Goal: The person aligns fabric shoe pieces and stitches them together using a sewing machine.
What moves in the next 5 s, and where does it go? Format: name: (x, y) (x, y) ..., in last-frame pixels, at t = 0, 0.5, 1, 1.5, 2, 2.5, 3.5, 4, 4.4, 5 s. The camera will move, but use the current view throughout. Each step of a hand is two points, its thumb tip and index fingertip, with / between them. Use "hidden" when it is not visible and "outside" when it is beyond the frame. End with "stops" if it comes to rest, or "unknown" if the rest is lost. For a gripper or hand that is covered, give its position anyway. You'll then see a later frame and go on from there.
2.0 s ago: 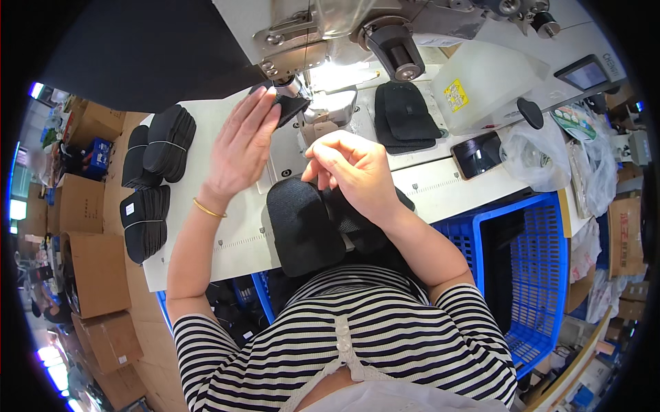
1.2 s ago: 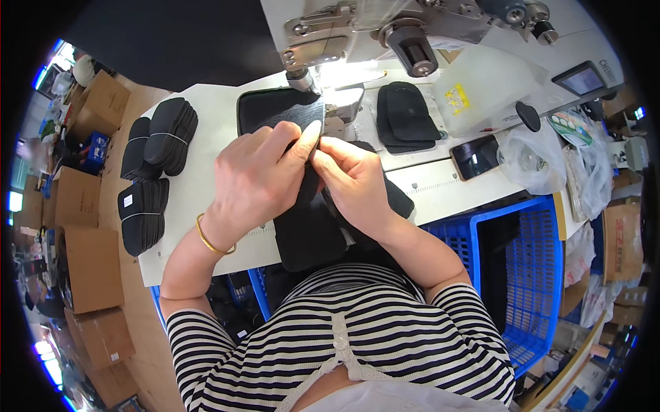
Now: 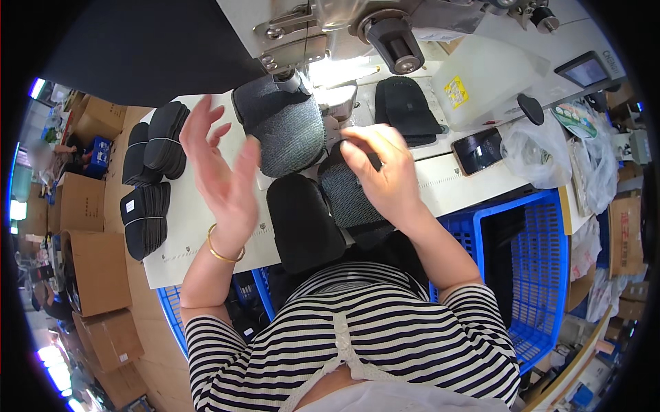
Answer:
black fabric lining piece: (304, 222) (304, 222) (308, 214) (301, 221) (282, 201) (270, 224) (276, 177) (271, 120) (275, 112) (302, 111)
black mesh tongue piece: (349, 187) (349, 187) (352, 188) (357, 190) (382, 178) (371, 168) hidden hidden hidden hidden
left hand: (243, 128)/(243, 104) (266, 87)/(257, 85) (307, 209)/(274, 173) (304, 200)/(270, 168) (294, 179)/(286, 161) (272, 190)/(286, 166) (247, 149)/(243, 131) (247, 71)/(259, 64) (243, 65)/(255, 57) (297, 146)/(296, 122)
right hand: (343, 153)/(354, 135) (357, 187)/(382, 155) (372, 177)/(381, 160) (382, 174)/(389, 157) (407, 162)/(438, 138) (392, 151)/(390, 143) (341, 195)/(343, 188) (329, 133)/(316, 143) (327, 129)/(312, 139) (320, 139)/(304, 136)

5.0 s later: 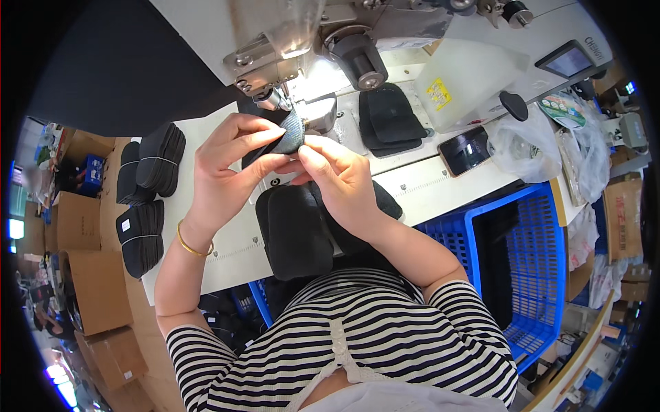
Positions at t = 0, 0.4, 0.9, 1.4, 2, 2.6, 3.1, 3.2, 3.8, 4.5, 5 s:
black fabric lining piece: (270, 134) (273, 135) (263, 123) (257, 118) (237, 110) (273, 116) (240, 109) (236, 109) (246, 135) (260, 151) (247, 129)
left hand: (281, 160)/(278, 137) (283, 157)/(281, 131) (274, 168)/(285, 142) (272, 166)/(281, 138) (270, 152)/(277, 123) (259, 134)/(267, 109) (265, 148)/(278, 117) (266, 148)/(278, 116) (275, 165)/(286, 135) (285, 196)/(302, 177) (278, 170)/(288, 144)
right hand: (302, 152)/(288, 150) (300, 156)/(279, 151) (299, 160)/(276, 152) (290, 154)/(270, 141) (281, 156)/(271, 122) (280, 156)/(273, 126) (284, 159)/(275, 126) (284, 158)/(275, 125) (298, 160)/(279, 145) (309, 179)/(306, 186) (314, 149)/(305, 164)

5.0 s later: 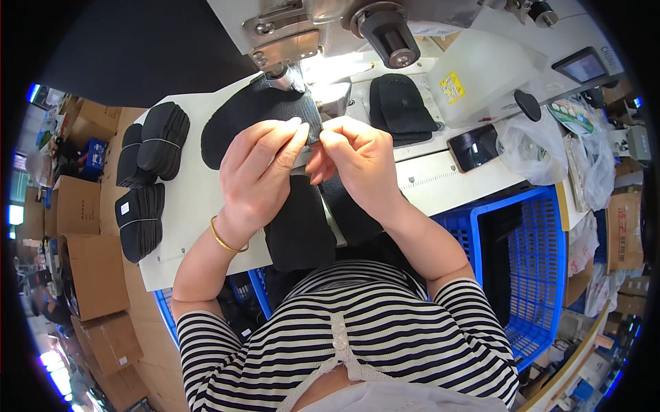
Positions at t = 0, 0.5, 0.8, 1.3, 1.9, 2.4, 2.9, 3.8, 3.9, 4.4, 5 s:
black fabric lining piece: (256, 111) (220, 109) (231, 108) (270, 111) (265, 110) (259, 101) (273, 124) hidden hidden hidden hidden
black fabric lining piece: (301, 227) (301, 227) (301, 227) (301, 227) (301, 227) (301, 227) (301, 227) (305, 224) (293, 231) (247, 196) (249, 191)
black mesh tongue piece: (353, 211) (353, 211) (353, 211) (353, 211) (353, 211) (353, 211) (353, 211) (346, 201) (349, 195) (305, 181) hidden
left hand: (286, 155)/(299, 128) (280, 120)/(290, 98) (282, 120)/(292, 95) (254, 142)/(271, 116) (296, 152)/(306, 125) (294, 140)/(302, 111) (244, 79)/(257, 74) (303, 206)/(280, 186) (295, 198)/(271, 178) (237, 166)/(233, 148) (238, 167)/(231, 148)
right hand: (325, 135)/(314, 151) (319, 127)/(305, 134) (313, 134)/(299, 141) (292, 141)/(287, 142) (313, 139)/(301, 139) (311, 125)/(303, 133) (352, 192)/(375, 150) (363, 178)/(368, 152) (387, 162)/(395, 141) (331, 198)/(326, 191) (331, 196)/(332, 196)

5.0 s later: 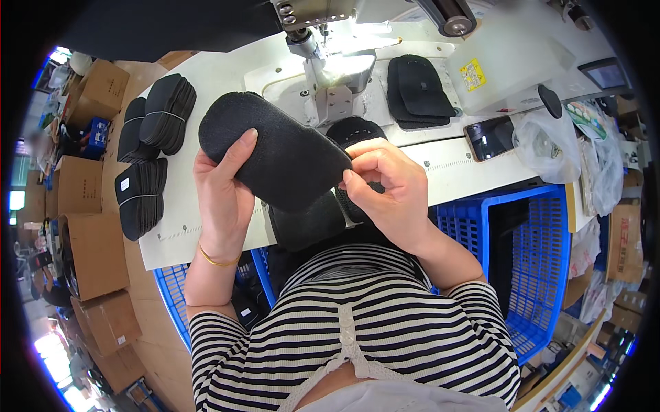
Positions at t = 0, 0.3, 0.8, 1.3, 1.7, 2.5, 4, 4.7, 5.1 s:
black fabric lining piece: (273, 151) (270, 133) (287, 78) (333, 61) (337, 46) (292, 26) (321, 84) (291, 54) (245, 53)
left hand: (246, 138)/(239, 118) (250, 123)/(244, 103) (275, 38)/(267, 30) (276, 70)/(269, 49) (301, 119)/(308, 95) (292, 102)/(305, 72) (304, 146)/(321, 132) (302, 124)/(318, 96) (293, 96)/(308, 66)
right hand: (347, 174)/(348, 173) (345, 170)/(342, 158) (340, 109)/(329, 114) (340, 102)/(331, 112) (325, 125)/(306, 103) (300, 120)/(296, 70) (337, 139)/(324, 151) (338, 99)/(331, 122) (335, 100)/(318, 112)

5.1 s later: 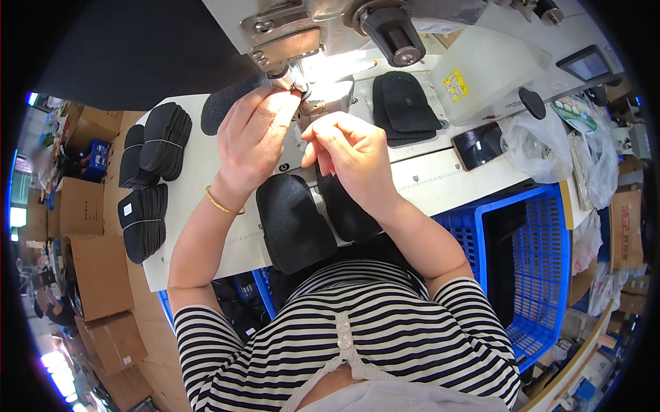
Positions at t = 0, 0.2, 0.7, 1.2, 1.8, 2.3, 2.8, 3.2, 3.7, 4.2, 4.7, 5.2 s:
black fabric lining piece: (225, 105) (226, 104) (281, 108) (264, 102) (260, 99) (283, 120) hidden hidden hidden hidden hidden hidden
black fabric lining piece: (296, 222) (296, 222) (296, 222) (296, 222) (296, 222) (296, 222) (296, 222) (296, 222) (296, 222) (305, 214) (299, 193) (275, 179)
black mesh tongue piece: (349, 206) (349, 206) (349, 206) (349, 206) (349, 206) (349, 206) (349, 206) (349, 206) (349, 206) (348, 196) (343, 219) (328, 181)
left hand: (281, 125)/(292, 97) (281, 119)/(292, 94) (267, 115)/(276, 89) (279, 140)/(297, 111) (295, 138)/(304, 107) (284, 131)/(279, 105) (252, 72)/(252, 68) (285, 195)/(249, 166) (302, 206)/(263, 172) (304, 211)/(283, 186) (292, 173)/(289, 152) (257, 164)/(252, 145)
right hand: (319, 127)/(304, 139) (316, 132)/(305, 144) (306, 130)/(298, 137) (296, 148)/(303, 160) (310, 133)/(306, 151) (313, 131)/(307, 141) outside/(358, 410) (456, 391)/(417, 381) (364, 199)/(386, 163) (368, 193)/(384, 164) (346, 179)/(333, 169) (345, 199)/(346, 192)

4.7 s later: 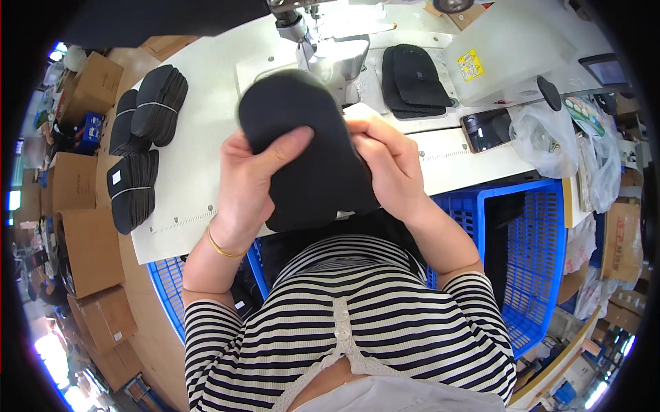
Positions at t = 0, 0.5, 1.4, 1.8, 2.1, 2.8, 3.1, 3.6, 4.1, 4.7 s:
black fabric lining piece: (304, 149) (278, 134) (279, 72) (285, 71) (297, 58) (288, 49) (268, 37) (266, 29) (291, 74) (295, 75)
black mesh tongue piece: (363, 175) (338, 138) hidden hidden hidden hidden hidden hidden hidden hidden
left hand: (294, 134)/(292, 112) (256, 123)/(251, 103) (273, 33)/(265, 31) (268, 37)/(255, 29) (294, 107)/(294, 74) (288, 111)/(303, 80) (285, 97)/(301, 63) (290, 89)/(302, 56) (267, 79)/(284, 53) (292, 128)/(309, 101)
right hand: (352, 145)/(339, 133) (349, 167)/(351, 159) (335, 87)/(317, 93) (327, 86)/(310, 96) (326, 97)/(306, 91) (309, 106)/(284, 96) (302, 94)/(281, 79) (297, 91)/(287, 66) (300, 97)/(288, 74) (333, 120)/(319, 115)

